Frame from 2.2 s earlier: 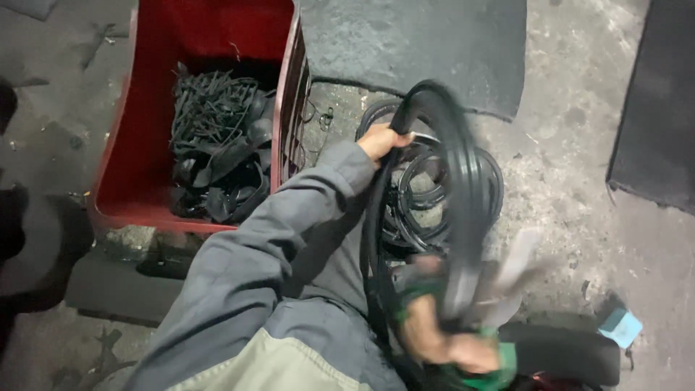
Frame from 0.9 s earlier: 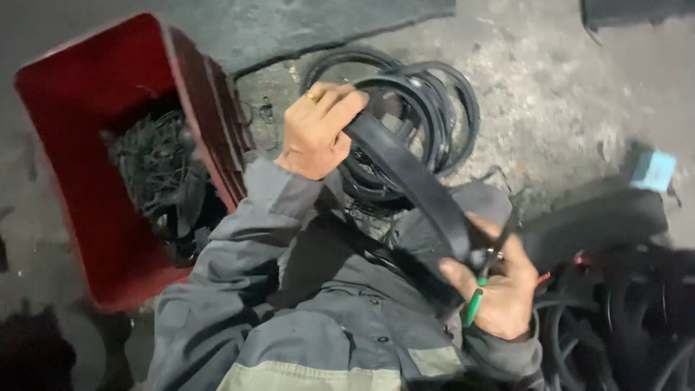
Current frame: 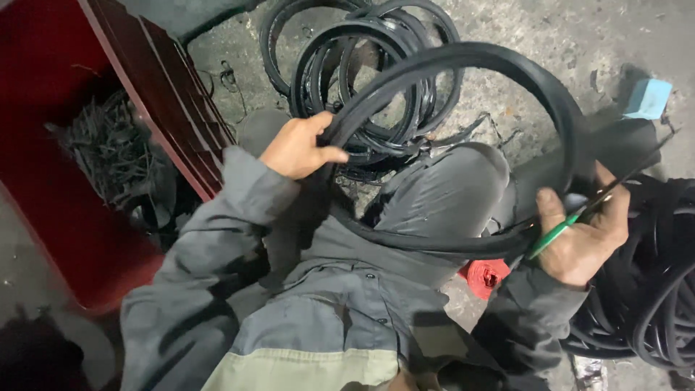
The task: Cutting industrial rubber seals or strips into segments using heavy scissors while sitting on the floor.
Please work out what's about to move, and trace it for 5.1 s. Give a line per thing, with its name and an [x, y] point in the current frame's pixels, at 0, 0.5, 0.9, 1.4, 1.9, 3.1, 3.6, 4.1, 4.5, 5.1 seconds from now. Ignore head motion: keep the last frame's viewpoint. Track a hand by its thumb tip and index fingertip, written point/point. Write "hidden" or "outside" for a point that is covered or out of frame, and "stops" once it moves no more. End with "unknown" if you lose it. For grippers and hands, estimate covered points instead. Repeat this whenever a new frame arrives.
black rubber seal ring: [456, 150] [440, 158] [492, 135] [453, 126] [360, 135] [383, 154] [388, 149] [375, 147] [396, 146] [369, 111]
green-handled scissors: [581, 212] [568, 251] [591, 219] [582, 252] [417, 230] [433, 261] [437, 264] [430, 259] [434, 258] [416, 234]
left hand: [344, 159]/[335, 134] [348, 62]/[323, 47] [324, 90]/[362, 77] [303, 75]/[293, 70] [327, 102]/[303, 96] [347, 112]/[390, 138] [351, 121]/[392, 135] [337, 128]/[380, 142] [358, 101]/[404, 124] [302, 57]/[387, 96]
right hand: [542, 192]/[584, 173] [532, 233]/[571, 231] [575, 189]/[618, 192] [561, 213]/[619, 211] [391, 223]/[424, 194] [419, 281]/[450, 246] [428, 283]/[449, 251] [421, 279]/[439, 246] [423, 281]/[446, 246] [409, 255]/[406, 243]

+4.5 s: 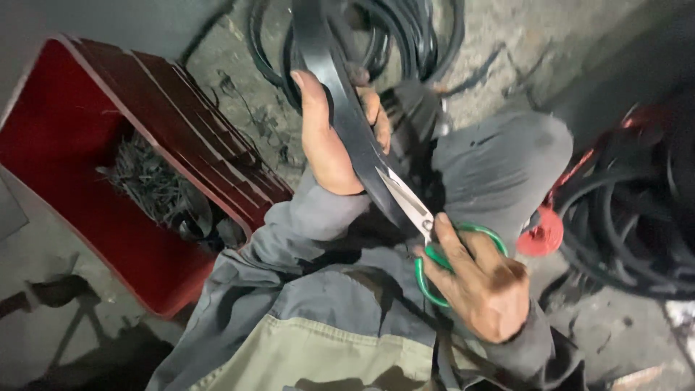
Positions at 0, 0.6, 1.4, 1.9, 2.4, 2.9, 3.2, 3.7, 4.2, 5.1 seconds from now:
black rubber seal ring: [353, 114] [291, 87] [319, 95] [321, 104] stops
green-handled scissors: [431, 231] [399, 209] [375, 179] [375, 179] [379, 179] [376, 181] [374, 180] [374, 178] [374, 177] [363, 161]
left hand: [289, 76]/[361, 85] [190, 48]/[311, 61] [277, 77]/[331, 74] [274, 83]/[326, 79] [273, 87]/[324, 85] [282, 93]/[330, 95] [280, 94]/[331, 95] [283, 98]/[331, 99] [284, 101]/[332, 103] [297, 109]/[340, 111]
right hand: [425, 257]/[440, 216] [399, 233]/[385, 223] [372, 200]/[376, 164] [371, 199]/[375, 166] [373, 199]/[381, 165] [371, 203]/[376, 173] [369, 202]/[377, 164] [369, 201]/[376, 163] [368, 202]/[376, 162] [359, 185]/[367, 150]

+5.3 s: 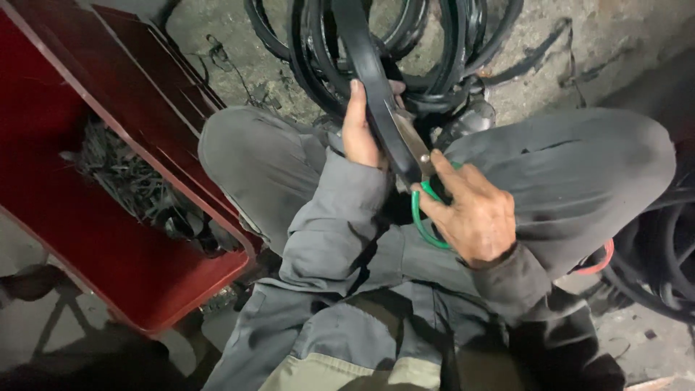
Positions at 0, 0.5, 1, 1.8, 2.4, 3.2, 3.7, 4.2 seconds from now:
black rubber seal ring: [375, 89] [366, 108] [366, 100] [365, 98] [365, 93] [370, 83] [371, 91] [351, 94]
green-handled scissors: [426, 166] [421, 201] [419, 196] [415, 189] [413, 183] [417, 155] [415, 173] [410, 187]
left hand: [344, 82]/[389, 85] [312, 73]/[365, 96] [318, 80]/[364, 94] [329, 89]/[373, 101] [339, 89]/[378, 99] [363, 88]/[398, 99] [336, 35]/[376, 56] [285, 51]/[335, 71]
right hand: [415, 193]/[431, 153] [411, 225]/[428, 186] [412, 215]/[430, 176] [405, 215]/[424, 172] [404, 210]/[420, 170] [405, 177]/[426, 139] [405, 198]/[427, 156] [401, 207]/[422, 167]

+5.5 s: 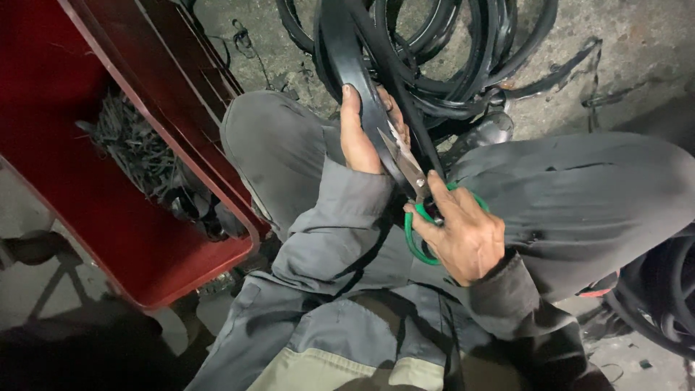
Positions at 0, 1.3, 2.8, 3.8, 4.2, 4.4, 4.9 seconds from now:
black rubber seal ring: [371, 98] [376, 113] [374, 102] [377, 102] [382, 131] stops
green-handled scissors: [421, 188] [448, 217] [422, 182] [422, 177] [436, 191] [450, 209] [432, 221]
left hand: [342, 89]/[384, 107] [330, 104]/[379, 113] [347, 119]/[394, 126] [358, 121]/[398, 125] [334, 103]/[379, 106] [316, 92]/[372, 107] [328, 104]/[377, 117]
right hand: [409, 213]/[430, 172] [441, 241]/[465, 198] [413, 213]/[433, 167] [409, 199]/[432, 158] [426, 210]/[442, 178] [436, 238]/[455, 192] [427, 243]/[442, 205]

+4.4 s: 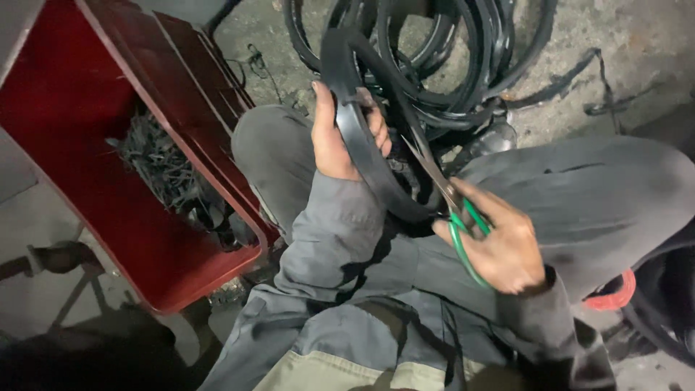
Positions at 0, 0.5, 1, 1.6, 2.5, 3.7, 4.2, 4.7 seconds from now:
black rubber seal ring: [378, 128] [376, 124] [373, 116] [372, 115] [374, 106] [368, 127] [367, 119] [362, 111]
green-handled scissors: [451, 199] [432, 210] [427, 201] [426, 201] [422, 188] [422, 214] [420, 208] [418, 204]
left hand: [312, 88]/[367, 100] [324, 99]/[373, 110] [334, 103]/[381, 111] [340, 105]/[387, 112] [357, 109]/[399, 118] [322, 94]/[369, 98] [324, 97]/[368, 99] [328, 98]/[372, 111]
right hand: [437, 228]/[455, 181] [428, 233]/[441, 194] [421, 226]/[430, 190] [416, 228]/[431, 186] [410, 213]/[429, 174] [418, 235]/[430, 196] [413, 228]/[427, 190] [408, 227]/[424, 187]

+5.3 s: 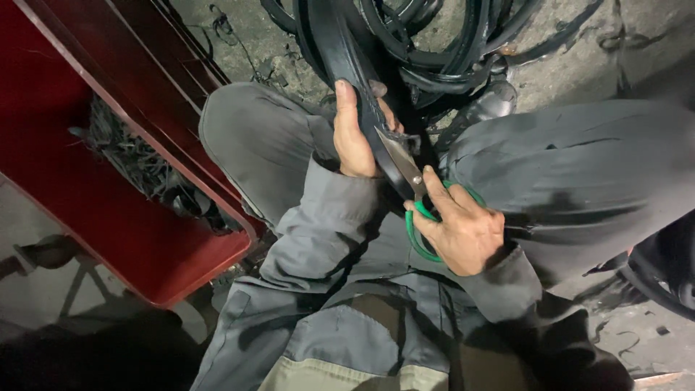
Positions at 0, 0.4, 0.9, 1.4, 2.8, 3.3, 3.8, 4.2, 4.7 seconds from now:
black rubber seal ring: [361, 92] [359, 94] [360, 97] [362, 93] hidden hidden hidden [389, 63] [382, 48]
green-handled scissors: [418, 187] [412, 172] [417, 186] [415, 182] [444, 173] [445, 166] [445, 160] [446, 154] [435, 155]
left hand: [334, 86]/[381, 89] [328, 94]/[378, 88] [322, 99]/[376, 89] [331, 101]/[384, 96] unknown
right hand: [406, 210]/[424, 169] [401, 201]/[419, 152] [412, 215]/[425, 169] [404, 208]/[421, 163] [443, 207]/[453, 165] [448, 175]/[436, 157] [484, 162]/[503, 144] [435, 184]/[450, 145] [425, 181]/[443, 137]

